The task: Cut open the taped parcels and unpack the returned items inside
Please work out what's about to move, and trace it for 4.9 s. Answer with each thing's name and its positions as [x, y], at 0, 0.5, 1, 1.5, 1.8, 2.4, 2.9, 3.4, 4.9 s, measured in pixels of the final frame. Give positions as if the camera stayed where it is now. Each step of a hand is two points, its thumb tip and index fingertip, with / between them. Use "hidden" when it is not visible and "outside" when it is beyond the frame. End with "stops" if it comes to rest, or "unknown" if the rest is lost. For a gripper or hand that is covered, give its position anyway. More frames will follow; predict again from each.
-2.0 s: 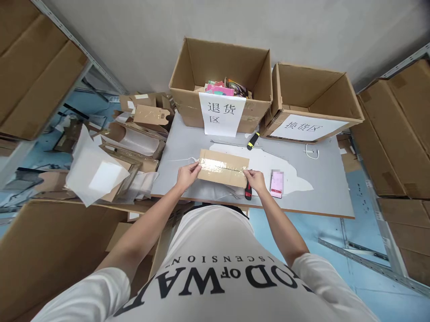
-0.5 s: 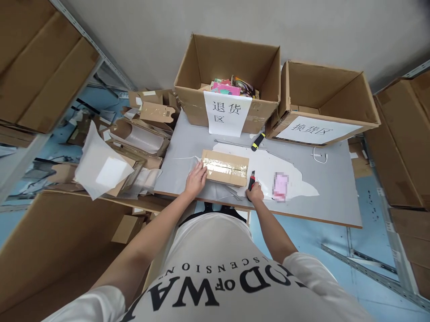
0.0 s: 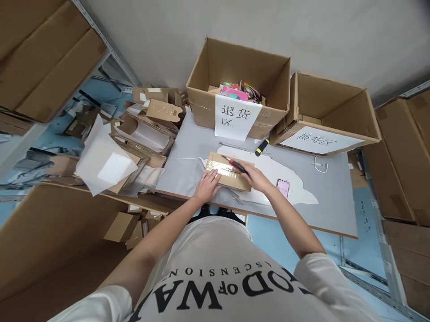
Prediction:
red and black utility knife: [236, 165] [219, 166] [221, 167] [227, 170] [247, 175] [271, 184] [267, 190] [265, 191] [268, 212]
left hand: [220, 187]/[222, 176] [219, 185]/[222, 176] [219, 185]/[222, 176] [219, 185]/[222, 177] [219, 184]/[221, 177] [220, 184]/[221, 177] [228, 188]/[228, 162] stops
right hand: [243, 174]/[238, 162] [226, 172]/[216, 164] [228, 173]/[217, 166] [234, 173]/[224, 169] [255, 177]/[243, 175] [281, 188]/[266, 180] [266, 192]/[267, 182] [264, 194]/[264, 184] [270, 213]/[268, 203]

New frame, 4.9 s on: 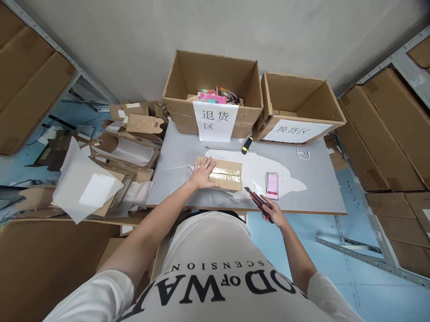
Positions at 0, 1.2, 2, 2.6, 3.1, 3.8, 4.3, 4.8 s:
red and black utility knife: [260, 204] [245, 171] [223, 147] [224, 138] [240, 173] [233, 155] [223, 152] [242, 148]
left hand: [220, 187]/[217, 163] [187, 156]/[197, 160] [184, 188]/[196, 183] [190, 183]/[197, 184] [192, 159]/[206, 164] [194, 170]/[208, 170] [196, 180]/[214, 180] [192, 174]/[193, 172]
right hand: [263, 205]/[260, 196] [247, 174]/[245, 171] [225, 144]/[222, 146] [230, 141]/[227, 138] [241, 176]/[241, 174] [235, 155]/[232, 154] [224, 150]/[220, 151] [246, 149]/[243, 146]

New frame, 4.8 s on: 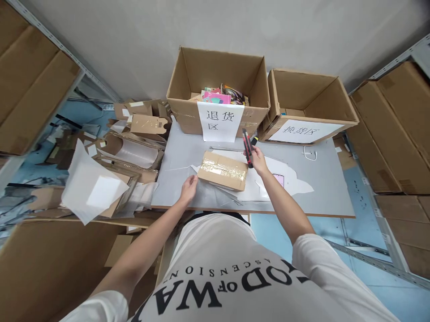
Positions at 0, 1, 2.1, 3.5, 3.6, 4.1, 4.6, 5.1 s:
red and black utility knife: [248, 149] [258, 190] [259, 192] [242, 199] stops
left hand: [197, 176]/[198, 174] [208, 180]/[201, 165] [226, 187]/[218, 165] [222, 200]/[220, 180] [222, 201]/[220, 180] [221, 202]/[220, 180] [219, 207]/[219, 184] [206, 190]/[208, 166]
right hand: [251, 151]/[248, 147] [258, 187]/[255, 182] [259, 201]/[256, 193] [241, 175]/[245, 161] [232, 176]/[231, 163] [234, 172]/[228, 166] [236, 155]/[236, 147] [225, 184]/[224, 170]

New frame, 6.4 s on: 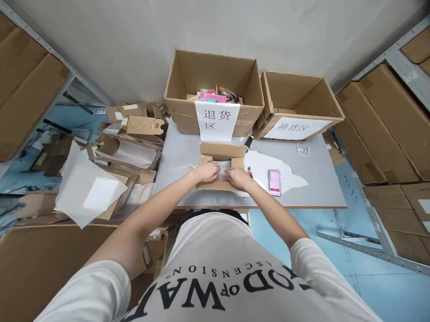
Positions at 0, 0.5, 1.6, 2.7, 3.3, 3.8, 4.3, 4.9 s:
small taped cardboard box: [222, 167] [222, 169] [216, 164] [214, 162] [216, 164] [222, 175] [225, 180] [225, 180]
white foam wrapping sleeve: [223, 169] [223, 169] [223, 169] [220, 172] [216, 174] [226, 162] [234, 157] [219, 163]
green and yellow book: hidden hidden hidden hidden hidden [226, 162] [231, 158] [217, 162]
left hand: [215, 175]/[218, 174] [220, 179]/[218, 172] [214, 189]/[206, 164] [219, 192]/[210, 177] [219, 190]/[208, 180] [217, 175]/[211, 166] [216, 165]/[217, 166] [203, 172]/[206, 169]
right hand: [228, 177]/[226, 175] [226, 174]/[225, 173] [230, 173]/[226, 161] [211, 173]/[203, 172] [212, 169]/[213, 171] [232, 157]/[229, 154] [260, 147]/[258, 143] [227, 172]/[228, 164]

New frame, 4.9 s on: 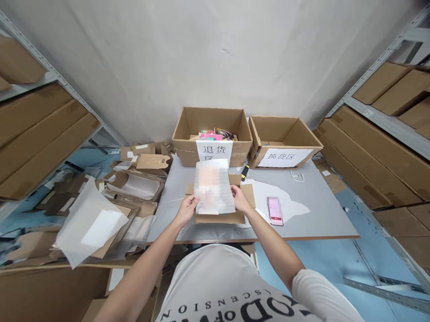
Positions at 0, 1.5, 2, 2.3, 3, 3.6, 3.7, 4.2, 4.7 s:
white foam wrapping sleeve: [214, 187] [160, 205] [170, 210] stops
green and yellow book: [214, 189] [237, 187] [231, 188] [227, 189] [234, 191] [238, 192] [237, 191] [230, 186] [228, 187]
left hand: [201, 198]/[204, 196] [150, 219]/[151, 217] [172, 199]/[165, 192] [210, 196]/[214, 194] [221, 199]/[225, 197] [220, 197]/[226, 196] [219, 198]/[225, 191] [218, 201]/[219, 191] [216, 200]/[216, 193]
right hand: [223, 197]/[224, 190] [247, 192]/[247, 188] [241, 192]/[242, 189] [239, 192]/[239, 189] unknown

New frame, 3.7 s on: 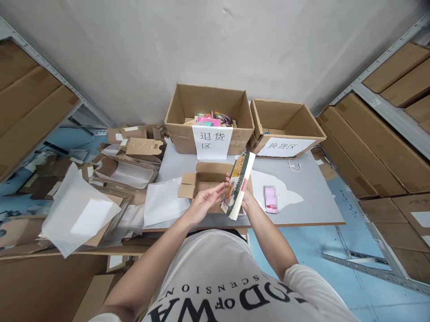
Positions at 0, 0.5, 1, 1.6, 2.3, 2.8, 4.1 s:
green and yellow book: [238, 185] [230, 179] [228, 179] [233, 173] [221, 172] [220, 183] [277, 130]
left hand: [219, 194]/[225, 185] [218, 196]/[218, 184] [215, 193]/[215, 185] [221, 191]/[213, 178] [213, 181]/[213, 175] [210, 187]/[212, 183] [184, 193]/[180, 188]
right hand: [237, 179]/[229, 175] [245, 177]/[243, 174] [244, 177]/[241, 173] [246, 175]/[245, 165] [231, 185]/[227, 173] [235, 196]/[229, 190] [284, 130]/[283, 129]

